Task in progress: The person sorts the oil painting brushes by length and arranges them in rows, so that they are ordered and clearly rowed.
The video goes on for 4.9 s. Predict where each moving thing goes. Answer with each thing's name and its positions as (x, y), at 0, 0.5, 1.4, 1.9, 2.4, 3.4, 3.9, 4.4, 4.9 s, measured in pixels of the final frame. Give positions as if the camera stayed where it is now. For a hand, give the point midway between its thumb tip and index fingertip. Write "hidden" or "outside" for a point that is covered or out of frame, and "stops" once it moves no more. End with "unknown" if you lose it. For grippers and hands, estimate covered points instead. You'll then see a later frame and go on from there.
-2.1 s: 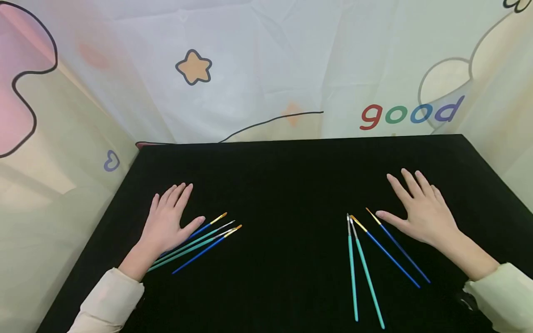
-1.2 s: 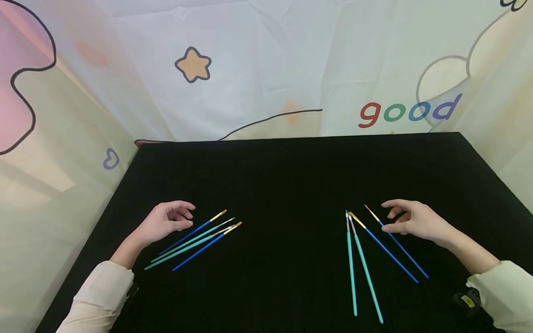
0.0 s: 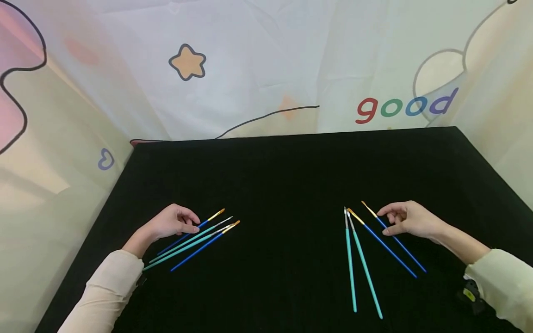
blue paintbrush with gold ferrule: (191, 231) (190, 230) (189, 227) (187, 224) (185, 223) (186, 221) (185, 221) (183, 220) (186, 218)
blue paintbrush with gold ferrule: (394, 237) (396, 235) (396, 235) (397, 233) (396, 230) (396, 228) (399, 224) (399, 218) (400, 212)
left hand: (207, 223) (206, 222) (202, 222) (200, 219) (199, 217) (199, 215) (199, 214) (196, 214) (200, 212)
right hand: (376, 219) (377, 218) (377, 220) (378, 220) (377, 217) (378, 218) (380, 216) (384, 209) (385, 203)

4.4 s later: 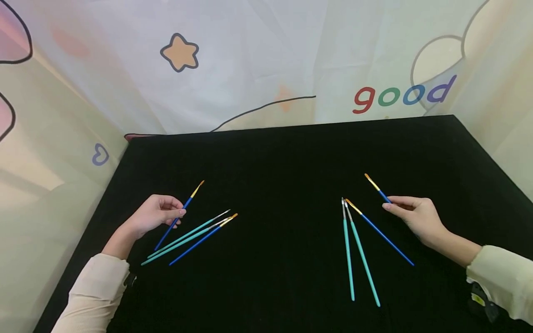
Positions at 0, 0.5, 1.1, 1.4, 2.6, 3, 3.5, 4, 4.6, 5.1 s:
blue paintbrush with gold ferrule: (180, 216) (183, 213) (193, 201) (197, 195) (213, 185) (219, 183) (226, 175) (233, 170) (239, 163) (242, 161)
blue paintbrush with gold ferrule: (396, 209) (396, 203) (386, 192) (376, 185) (343, 168) (336, 167) (328, 162) (321, 160) (313, 157) (307, 156)
left hand: (193, 209) (197, 206) (205, 194) (208, 190) (223, 179) (228, 176) (233, 168) (240, 164) (246, 157) (248, 155)
right hand: (381, 200) (382, 195) (371, 184) (362, 179) (334, 161) (327, 159) (322, 155) (317, 152) (309, 150) (303, 149)

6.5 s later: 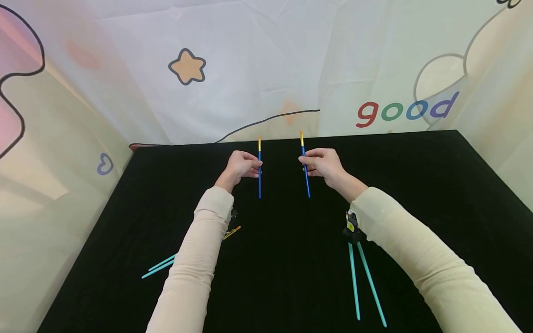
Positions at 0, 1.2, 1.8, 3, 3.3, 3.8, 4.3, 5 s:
blue paintbrush with gold ferrule: (305, 165) (297, 162) (290, 165) (276, 172) (275, 172) (274, 172) (272, 173) (270, 175)
right hand: (302, 157) (294, 156) (288, 160) (277, 167) (277, 167) (275, 166) (274, 168) (273, 170)

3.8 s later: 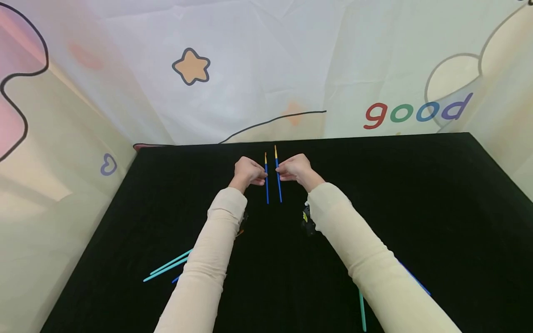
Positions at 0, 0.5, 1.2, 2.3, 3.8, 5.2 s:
left hand: (269, 173) (269, 173) (268, 173) (265, 170) (266, 178) (255, 192)
right hand: (279, 168) (278, 170) (278, 172) (281, 171) (286, 180) (298, 190)

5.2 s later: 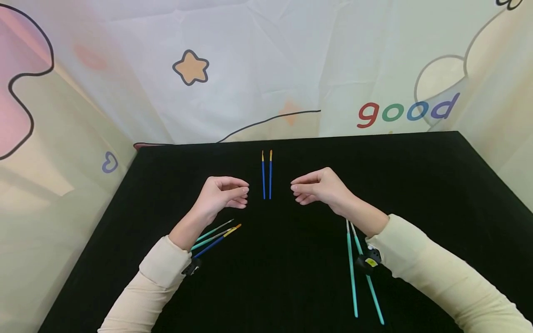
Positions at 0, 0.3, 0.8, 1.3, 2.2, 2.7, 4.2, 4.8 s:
left hand: (252, 187) (248, 190) (241, 194) (238, 199) (226, 209) (220, 218) (214, 239) (213, 245)
right hand: (293, 185) (298, 186) (310, 189) (321, 194) (341, 199) (349, 204) (368, 223) (369, 233)

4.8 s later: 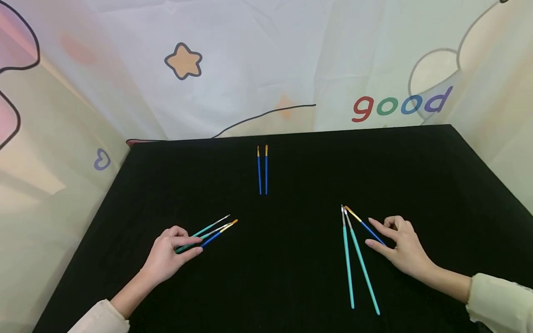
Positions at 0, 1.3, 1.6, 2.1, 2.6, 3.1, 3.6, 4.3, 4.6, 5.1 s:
blue paintbrush with wide tip: (204, 244) (203, 245) (203, 244) (204, 244) (203, 244) (202, 241) (202, 236) (206, 230) (210, 227) (216, 222)
blue paintbrush with slim tip: (379, 240) (378, 239) (379, 238) (380, 238) (380, 238) (381, 237) (382, 236) (380, 230) (379, 223) (378, 219)
left hand: (209, 242) (208, 243) (208, 243) (209, 242) (207, 242) (209, 239) (210, 233) (216, 226) (219, 223) (226, 218)
right hand: (364, 226) (366, 226) (366, 226) (366, 227) (366, 227) (368, 225) (369, 223) (366, 216) (367, 210) (366, 205)

